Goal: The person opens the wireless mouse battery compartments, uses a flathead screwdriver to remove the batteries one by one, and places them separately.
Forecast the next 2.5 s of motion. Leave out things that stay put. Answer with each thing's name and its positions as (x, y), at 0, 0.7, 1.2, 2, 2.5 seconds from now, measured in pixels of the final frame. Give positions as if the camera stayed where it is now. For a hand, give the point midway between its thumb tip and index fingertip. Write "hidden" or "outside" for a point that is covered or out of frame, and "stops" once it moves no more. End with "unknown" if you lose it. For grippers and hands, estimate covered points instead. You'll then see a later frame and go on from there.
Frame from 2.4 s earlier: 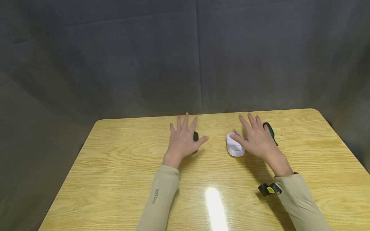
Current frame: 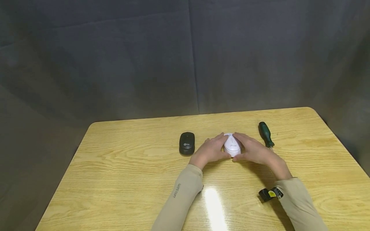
white wireless mouse: (232, 145) (232, 145) (232, 143) (231, 137) (229, 135)
left hand: (228, 143) (227, 142) (226, 139) (227, 137) (224, 130)
right hand: (230, 144) (230, 145) (232, 142) (233, 134) (231, 126)

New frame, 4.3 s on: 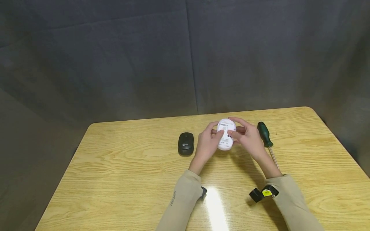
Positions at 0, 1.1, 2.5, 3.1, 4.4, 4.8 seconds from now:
white battery cover: (230, 123) (246, 119) (244, 141) stops
right hand: (227, 124) (242, 119) (241, 138) (242, 138) (262, 130) (262, 135)

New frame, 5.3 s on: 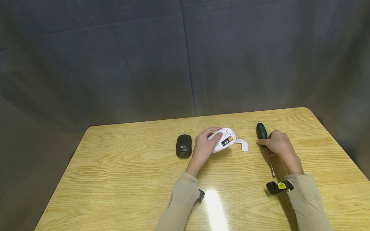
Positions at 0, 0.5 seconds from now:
right hand: (257, 143) (258, 135)

